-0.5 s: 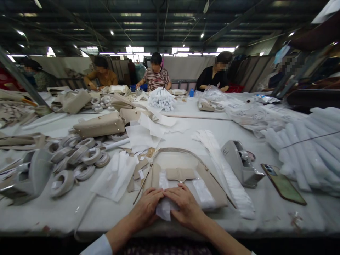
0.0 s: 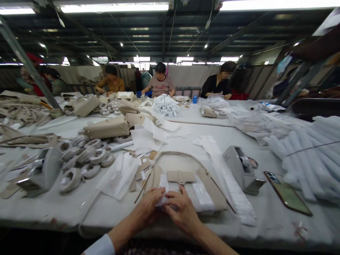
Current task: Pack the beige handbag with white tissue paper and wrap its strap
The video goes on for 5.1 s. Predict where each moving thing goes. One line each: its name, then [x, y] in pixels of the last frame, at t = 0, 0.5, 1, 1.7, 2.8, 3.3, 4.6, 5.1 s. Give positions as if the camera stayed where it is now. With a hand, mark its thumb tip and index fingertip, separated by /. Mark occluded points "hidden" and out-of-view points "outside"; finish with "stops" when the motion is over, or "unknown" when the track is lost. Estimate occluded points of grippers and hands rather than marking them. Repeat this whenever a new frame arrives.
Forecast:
white tissue paper strip: [163, 190] [167, 189] [164, 191] [163, 195] [163, 186] [163, 184] [167, 225] [162, 237]
left hand: [161, 209]/[164, 193] [161, 204]/[168, 198] [158, 217]/[163, 203] [157, 208]/[161, 204] [157, 205]/[164, 197] [156, 200]/[161, 194] [159, 200]/[164, 193] [160, 198]/[166, 192]
right hand: [167, 204]/[163, 205] [173, 194]/[173, 201] [173, 204]/[169, 204] [172, 216]/[164, 215] [162, 211]/[160, 195] [163, 207]/[161, 193] [177, 231]/[169, 225] [165, 222]/[161, 224]

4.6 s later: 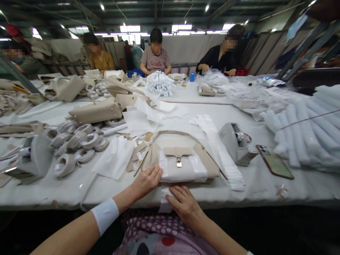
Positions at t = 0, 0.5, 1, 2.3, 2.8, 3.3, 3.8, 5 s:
white tissue paper strip: [165, 197] [160, 207] [164, 198] [165, 169] [165, 165] [165, 162] [165, 160] [164, 157]
left hand: [157, 177]/[162, 170] [157, 175]/[163, 169] [157, 176]/[163, 171] [161, 167]/[162, 174] [161, 165]/[161, 170] [178, 184]/[166, 160] [179, 181]/[168, 159] [176, 187]/[168, 161]
right hand: [174, 201]/[166, 197] [163, 195]/[159, 197] [165, 201]/[159, 202] [165, 160]/[163, 163] [165, 155]/[164, 153] [167, 153]/[166, 153] [169, 155]/[167, 157] [167, 160]/[161, 155]

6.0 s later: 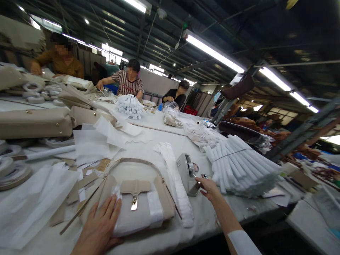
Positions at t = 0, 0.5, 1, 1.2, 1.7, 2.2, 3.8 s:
left hand: [113, 231]/[121, 202] [113, 230]/[121, 202] [113, 230]/[121, 201] [119, 231]/[122, 197] [126, 231]/[121, 195] [126, 228]/[121, 194] [122, 228]/[123, 195]
right hand: [197, 176]/[198, 179] [204, 189]/[205, 191] [202, 197]/[201, 201] [184, 188]/[184, 190] [125, 183]/[126, 188] [117, 183]/[119, 184] [116, 178]/[120, 182]

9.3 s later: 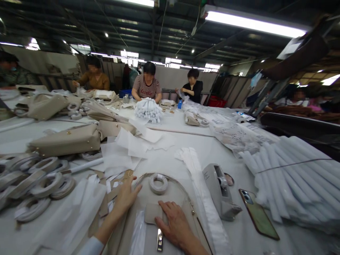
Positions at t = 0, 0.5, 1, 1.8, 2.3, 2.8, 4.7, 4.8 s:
coiled beige strap: [158, 183] [158, 183] [157, 181] [159, 179] [157, 174] [157, 176] [153, 179] [156, 178]
short beige wrapping strip: hidden hidden hidden hidden hidden hidden [151, 161] [162, 172]
left hand: [138, 185]/[136, 177] [134, 194]/[135, 182] [151, 170]/[153, 166] [157, 173]/[157, 173] [159, 175]/[157, 171] [157, 171]/[156, 169] stops
right hand: [158, 218]/[159, 202] [164, 205]/[162, 192] [165, 187]/[160, 187] [166, 185]/[158, 181] [141, 178]/[139, 177] [99, 193]/[107, 185] [150, 162]/[149, 169] [160, 168]/[160, 175]

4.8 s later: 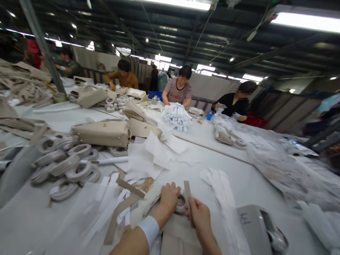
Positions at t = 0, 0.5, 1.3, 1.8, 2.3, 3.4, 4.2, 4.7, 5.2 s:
short beige wrapping strip: [189, 198] [189, 211] [191, 215] [190, 213] [188, 202] [181, 198] [181, 192] stops
left hand: [180, 195]/[178, 191] [179, 195]/[178, 193] [181, 198]/[179, 194] [182, 198]/[180, 193] [179, 198]/[177, 193] [178, 195]/[177, 194] [176, 194]/[178, 194] [178, 193]/[178, 192] [181, 182]/[177, 184]
right hand: [188, 194]/[185, 201] [191, 210]/[189, 216] [190, 213]/[187, 208] [188, 211]/[184, 213] [182, 215]/[184, 209] [185, 202]/[180, 205] [184, 191]/[183, 195] [185, 193]/[183, 189] [185, 198]/[179, 189]

